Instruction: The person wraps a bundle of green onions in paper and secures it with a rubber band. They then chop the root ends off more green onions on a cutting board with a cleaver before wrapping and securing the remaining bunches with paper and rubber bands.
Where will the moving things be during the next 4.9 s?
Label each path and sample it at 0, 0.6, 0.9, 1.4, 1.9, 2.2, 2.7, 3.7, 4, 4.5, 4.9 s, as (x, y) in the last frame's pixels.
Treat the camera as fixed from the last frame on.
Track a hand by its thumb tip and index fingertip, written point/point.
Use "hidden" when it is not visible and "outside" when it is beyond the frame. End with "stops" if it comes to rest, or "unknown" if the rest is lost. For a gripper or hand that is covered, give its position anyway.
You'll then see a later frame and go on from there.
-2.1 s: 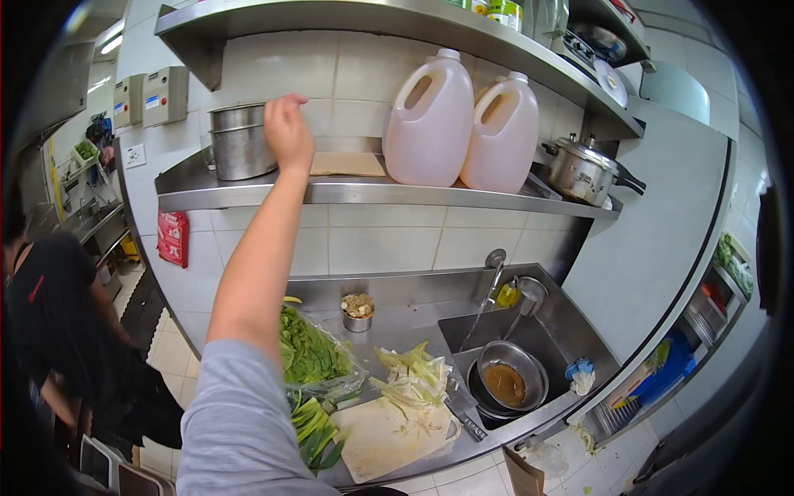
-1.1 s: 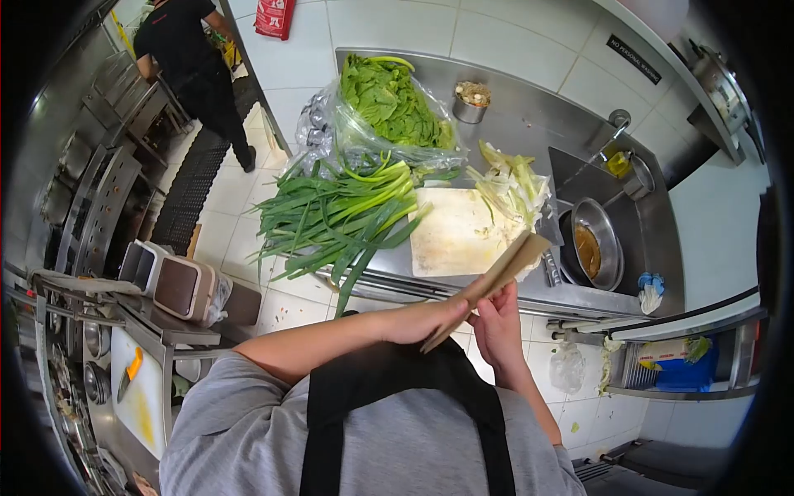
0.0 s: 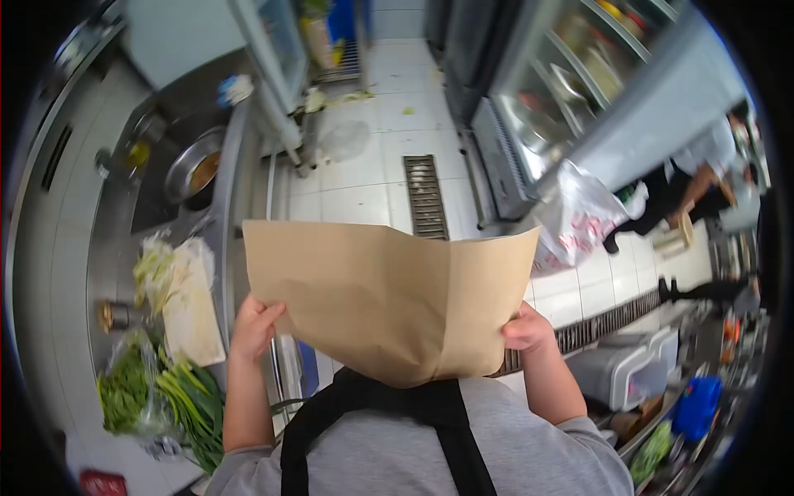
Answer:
brown paper sheet: (395, 298) (615, 330) (620, 333) (658, 335) (685, 319) (674, 343) (680, 330) (685, 310) (688, 304) (691, 309) (691, 316)
clear plastic tub with blue label and pens: hidden hidden hidden hidden (681, 190) (666, 178) (668, 174) (690, 158) (671, 138) stops
left hand: (281, 302)/(274, 270) (648, 328)/(656, 321) (668, 302)/(671, 304) (697, 238)/(696, 233) (679, 196)/(676, 194) (664, 180)/(665, 173) (668, 177)/(667, 175) (695, 167)/(694, 165) (677, 144)/(676, 141) (653, 175)/(651, 174) (651, 170)/(649, 169)
right hand: (508, 323)/(476, 293) (653, 343)/(651, 336) (670, 339)/(669, 333) (692, 341)/(694, 335) (712, 322)/(713, 315) (707, 322)/(706, 320) (710, 298)/(708, 299) (708, 289)/(706, 290) (708, 285)/(706, 285) stops

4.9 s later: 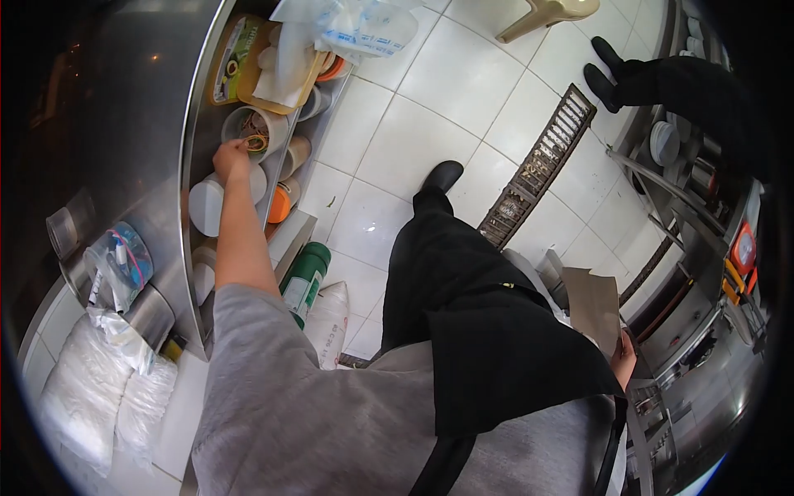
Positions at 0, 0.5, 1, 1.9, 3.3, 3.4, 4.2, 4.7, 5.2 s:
brown paper sheet: (593, 308) (587, 299) (577, 310) (456, 364) (288, 456) (285, 455) (279, 472) (271, 472) (275, 480)
yellow rubber bands: (256, 144) (232, 160) (239, 158) (349, 460) (339, 470) (335, 470) (310, 469) (299, 469) (299, 476)
left hand: (247, 139)/(243, 139) (223, 145)/(223, 143) (222, 152)/(226, 132) (348, 456)/(336, 457) (340, 468)/(339, 468) (332, 466)/(329, 467) (308, 479)/(309, 479) (300, 470)/(302, 469) (310, 475)/(309, 475)
right hand: (620, 337)/(619, 327) (615, 330)/(613, 321) (603, 340)/(602, 331) (493, 353)/(481, 346) (274, 464)/(274, 463) (271, 462)/(270, 461) (266, 482)/(266, 481) (266, 480)/(263, 478) (279, 487)/(276, 485)

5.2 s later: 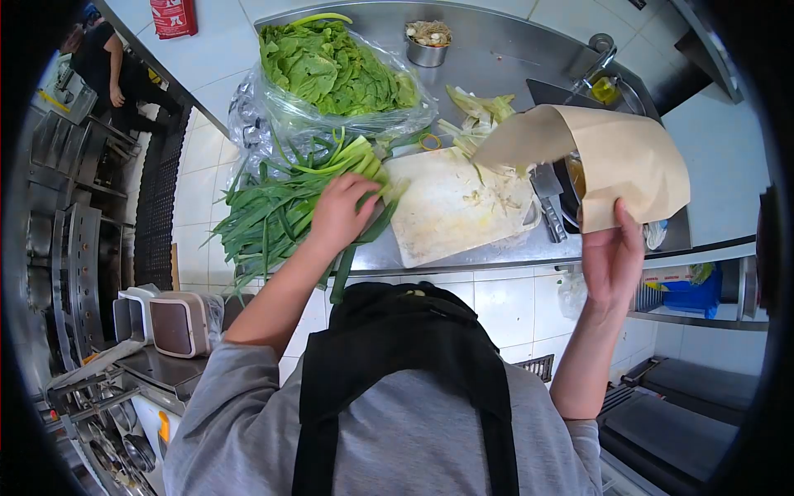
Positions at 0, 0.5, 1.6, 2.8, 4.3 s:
brown paper sheet: (595, 155) (488, 169) (427, 174) (427, 172) (424, 158)
bunch of green onions: (304, 202) (306, 211) (300, 214) (311, 240) (425, 226)
left hand: (373, 197)/(376, 184) (359, 244)/(359, 231) (348, 220)/(335, 152) (316, 209)/(316, 196) (493, 214)/(478, 192)
right hand: (623, 200)/(623, 172) (501, 212)/(496, 193) (425, 238)/(422, 229) (320, 212)/(317, 202) (492, 217)/(475, 221)

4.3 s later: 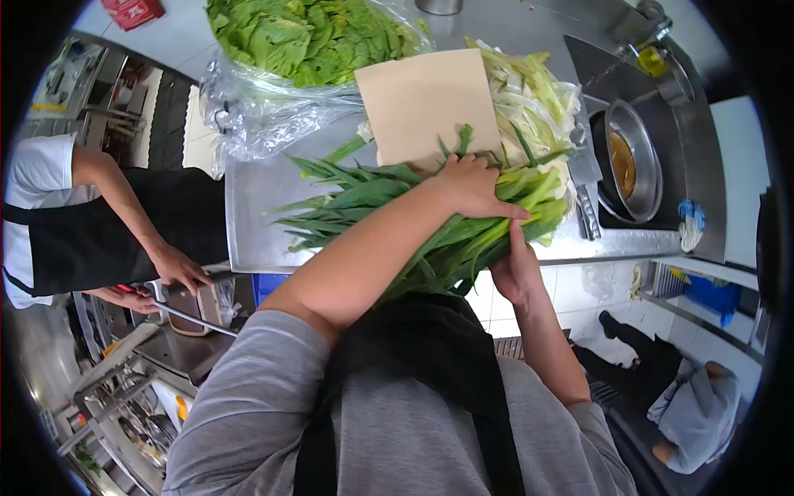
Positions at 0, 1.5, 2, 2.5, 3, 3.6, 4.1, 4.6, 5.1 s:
brown paper sheet: (434, 134) (437, 126) (433, 127) (449, 125) (456, 145) (444, 147) (447, 135) (441, 125) (436, 121)
bunch of green onions: (434, 217) (445, 204) (434, 215) (418, 204) (408, 180) (385, 182) (369, 172) (361, 155) (358, 148)
left hand: (518, 215)/(501, 179) (481, 248)/(485, 237) (475, 277)/(480, 258) (475, 262)/(475, 253) (464, 192)/(459, 190) (466, 215)/(480, 175) (445, 191)/(455, 146) (451, 175)/(456, 115) (458, 154)/(443, 111)
right hand: (516, 216)/(495, 212) (543, 207)/(496, 221) (522, 248)/(504, 245) (499, 230)/(472, 205) (501, 193)/(495, 174) (490, 206)/(474, 162) (486, 194)/(479, 143) (482, 169)/(462, 115) (476, 155)/(453, 99)

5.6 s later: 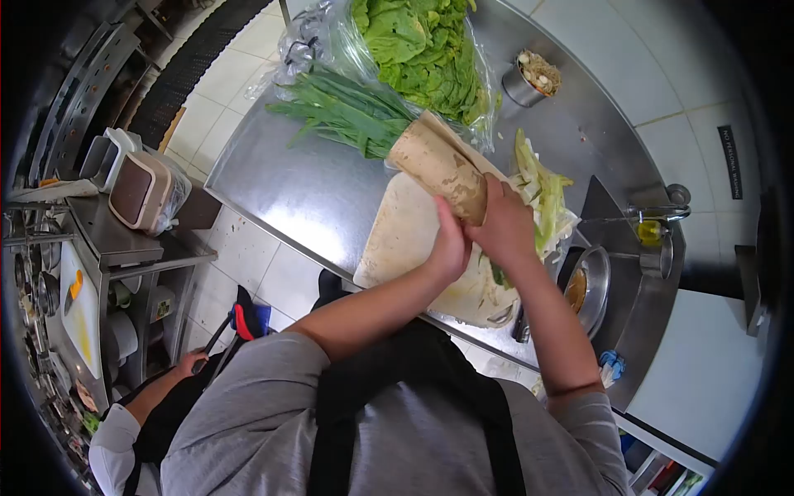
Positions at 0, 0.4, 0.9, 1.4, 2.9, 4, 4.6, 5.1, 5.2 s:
brown paper sheet: (444, 167) (393, 188) (267, 212) (264, 215) (281, 179) (291, 216) (284, 216) stops
bunch of green onions: (387, 130) (326, 138) (203, 223) (229, 234) (240, 215) (251, 231) (252, 226) (249, 199) (256, 192)
left hand: (431, 192)/(470, 179) (335, 206)/(402, 173) (257, 215)/(298, 189) (273, 185)/(302, 171) (277, 221)/(273, 171) (288, 247)/(296, 221) (253, 278)/(262, 252) (208, 176)/(196, 181) (236, 171)/(194, 179)
right hand: (470, 223)/(488, 174) (416, 267)/(446, 197) (330, 267)/(307, 197) (300, 236)/(273, 200) (325, 230)/(300, 194) (310, 256)/(306, 211) (326, 250)/(308, 207) (331, 254)/(306, 213) (330, 255)/(306, 215)

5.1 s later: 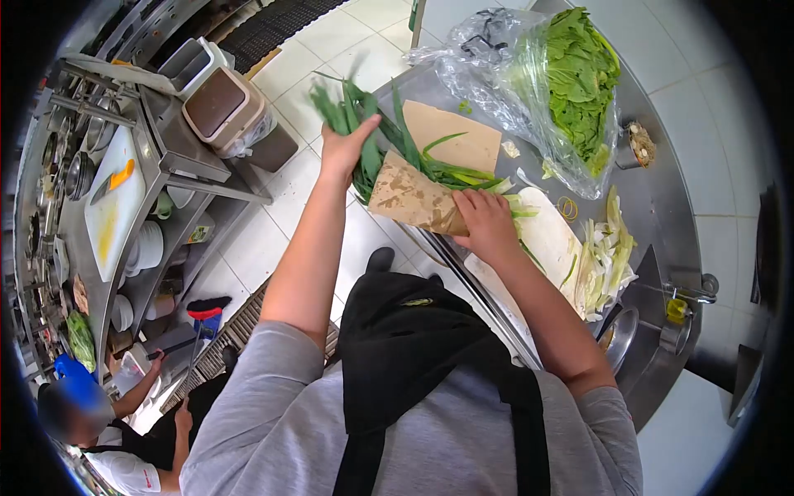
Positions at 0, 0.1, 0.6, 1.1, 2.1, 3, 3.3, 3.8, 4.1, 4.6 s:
brown paper sheet: (428, 184) (428, 184) (426, 188) (438, 191) (436, 191) (437, 165) (433, 162) (443, 155) (437, 156) (448, 158)
bunch of green onions: (382, 155) (391, 151) (413, 155) (457, 175) (466, 178) (471, 160) (474, 159) (463, 152) (457, 156) (456, 162)
left hand: (369, 113)/(332, 114) (393, 121)/(330, 111) (391, 136)/(358, 93) (446, 188)/(444, 165) (445, 166)/(451, 146) (441, 201)/(442, 175) (446, 181)/(455, 155) (444, 148)/(451, 129) (446, 129)/(433, 135) (446, 166)/(454, 127)
right hand: (458, 236)/(456, 190) (458, 237)/(456, 192) (456, 236)/(458, 194) (454, 238)/(457, 193) (453, 232)/(457, 186) (460, 215)/(463, 153) (463, 205)/(462, 151) (469, 198)/(461, 144) (461, 198)/(466, 130) (462, 202)/(464, 152)

